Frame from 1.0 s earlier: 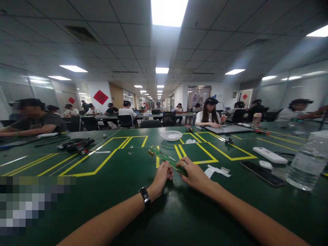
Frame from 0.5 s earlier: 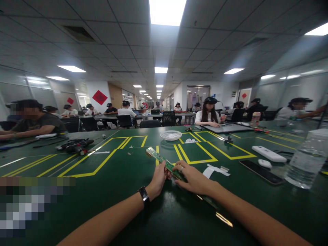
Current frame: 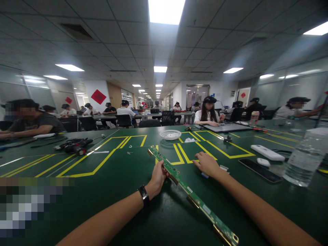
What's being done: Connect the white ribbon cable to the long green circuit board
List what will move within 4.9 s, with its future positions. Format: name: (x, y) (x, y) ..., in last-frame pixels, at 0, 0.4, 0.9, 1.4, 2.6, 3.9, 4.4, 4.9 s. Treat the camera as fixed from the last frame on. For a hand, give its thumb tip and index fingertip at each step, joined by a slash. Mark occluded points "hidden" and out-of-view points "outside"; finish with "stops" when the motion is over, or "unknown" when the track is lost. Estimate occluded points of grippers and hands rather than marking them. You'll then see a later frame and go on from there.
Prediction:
white ribbon cable: (213, 171) (207, 173) (207, 172) hidden (195, 166) (202, 175) (197, 173) (204, 170)
left hand: (164, 160)/(164, 166) (165, 161)/(165, 166) (167, 161)/(167, 166) (168, 161)/(169, 167) (170, 163)/(169, 171) (171, 164)/(173, 173) stops
right hand: (194, 161)/(196, 158) (201, 164)/(201, 162) (206, 165)/(210, 163) (195, 171)/(193, 168) (198, 168)/(189, 163) (196, 167)/(192, 164) (198, 170)/(196, 165) (197, 160)/(198, 162)

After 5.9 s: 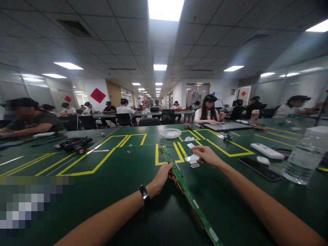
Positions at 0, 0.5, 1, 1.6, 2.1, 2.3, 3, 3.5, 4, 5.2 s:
long green circuit board: (187, 190) (187, 190) (187, 190) (187, 190) (188, 190) (185, 190) (180, 190) (178, 189) (172, 190) (172, 190)
white ribbon cable: (194, 157) (186, 157) (187, 156) (187, 158) (189, 158) (187, 160) (184, 161) (191, 171) (193, 178) (195, 179)
left hand: (174, 162)/(175, 173) (176, 163)/(176, 174) (175, 163)/(176, 174) (175, 163)/(177, 174) (178, 166)/(178, 175) (181, 169)/(181, 173) (180, 167)/(182, 172) (175, 163)/(179, 169) (172, 161)/(176, 170) (175, 162)/(180, 171)
right hand: (193, 151)/(191, 151) (186, 158)/(184, 151) (185, 155)/(185, 154) (181, 163)/(180, 157) (181, 164)/(182, 163) (180, 164)/(180, 162) (180, 165)/(178, 158) (182, 164)/(181, 160) (180, 164)/(181, 167) (181, 168)/(181, 171)

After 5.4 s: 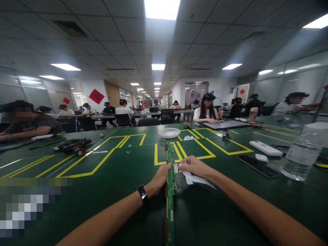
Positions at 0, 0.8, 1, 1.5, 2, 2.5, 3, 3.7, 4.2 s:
long green circuit board: (171, 189) (171, 189) (171, 189) (171, 190) (172, 189) (183, 170) (192, 156) stops
white ribbon cable: (194, 178) (194, 179) (193, 179) (193, 179) (192, 179) (206, 165) (212, 164) (221, 163) (221, 163)
left hand: (173, 162)/(177, 172) (173, 163)/(178, 171) (173, 163)/(178, 172) (173, 164)/(178, 173) (174, 164)/(179, 171) (168, 161)/(169, 157) (173, 165)/(175, 161) (178, 173)/(182, 173) (181, 178)/(185, 180)
right hand: (179, 168)/(179, 170) (177, 166)/(180, 172) (177, 166)/(179, 171) (177, 166)/(179, 172) (177, 166)/(179, 172) (195, 152)/(196, 157) (208, 153)/(210, 154) (204, 156)/(204, 155) (204, 156)/(202, 154)

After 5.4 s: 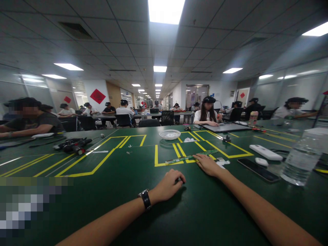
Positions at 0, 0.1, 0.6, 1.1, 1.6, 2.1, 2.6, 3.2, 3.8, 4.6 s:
long green circuit board: (192, 157) (192, 157) (189, 164) (194, 173) (194, 179) (193, 166) (186, 167) (183, 168) (183, 176) (179, 176)
left hand: (182, 182)/(186, 183) (182, 181)/(186, 182) (178, 176)/(182, 176) (178, 176)/(182, 176) (179, 177)/(183, 181) (179, 177)/(183, 179) (181, 179)/(185, 178) (180, 173)/(183, 180) (174, 164)/(177, 175) (165, 158)/(166, 163)
right hand: (198, 162)/(194, 156) (196, 163)/(192, 159) (196, 165)/(188, 161) (191, 165)/(188, 166) (189, 166)/(188, 162) (192, 166)/(193, 162) (188, 170)/(186, 167) (180, 171)/(178, 161) (174, 174)/(174, 163) (174, 179)/(172, 166)

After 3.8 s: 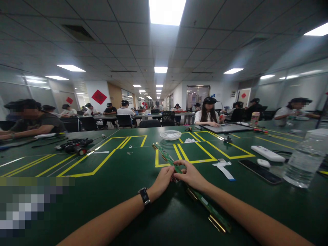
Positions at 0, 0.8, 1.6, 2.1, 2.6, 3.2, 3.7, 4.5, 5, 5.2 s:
long green circuit board: (183, 178) (180, 177) (179, 188) (176, 189) (176, 188) (176, 191) stops
white ribbon cable: (223, 167) (223, 167) (223, 167) (223, 167) (222, 175) (195, 180) (196, 185) (198, 186) stops
left hand: (175, 165)/(177, 176) (166, 159)/(167, 164) (168, 160)/(169, 165) (168, 162)/(173, 166) (172, 164)/(174, 168) (176, 165)/(179, 171) (176, 166)/(180, 172) (179, 168)/(181, 172) stops
right hand: (175, 175)/(174, 164) (175, 180)/(172, 167) (174, 182)/(169, 171) (206, 158)/(208, 154) (210, 163)/(209, 160) (183, 166)/(186, 171) (181, 169)/(184, 174) (180, 173)/(182, 178) stops

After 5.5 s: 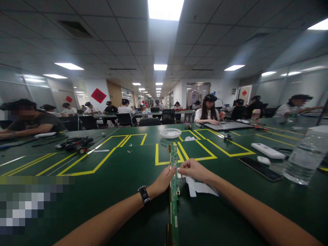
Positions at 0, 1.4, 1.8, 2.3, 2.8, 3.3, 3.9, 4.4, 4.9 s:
long green circuit board: (174, 189) (190, 159) (192, 158) (192, 158) (193, 158) (192, 168) (198, 186) (201, 182) (189, 176)
white ribbon cable: (198, 185) (213, 170) stops
left hand: (178, 166)/(183, 169) (173, 164)/(177, 164) (178, 169)/(181, 170) (180, 171)/(184, 172) (181, 172)/(185, 174) (178, 170)/(182, 173) (178, 169)/(181, 172) (178, 170)/(181, 171) (177, 167)/(178, 173)
right hand: (178, 171)/(182, 177) (209, 157)/(207, 155) (207, 157)/(206, 156) (207, 157)/(204, 154) (207, 158)/(204, 153) (207, 161)/(200, 158) (187, 169)/(190, 167) (192, 171)/(187, 162) (180, 169)/(177, 158)

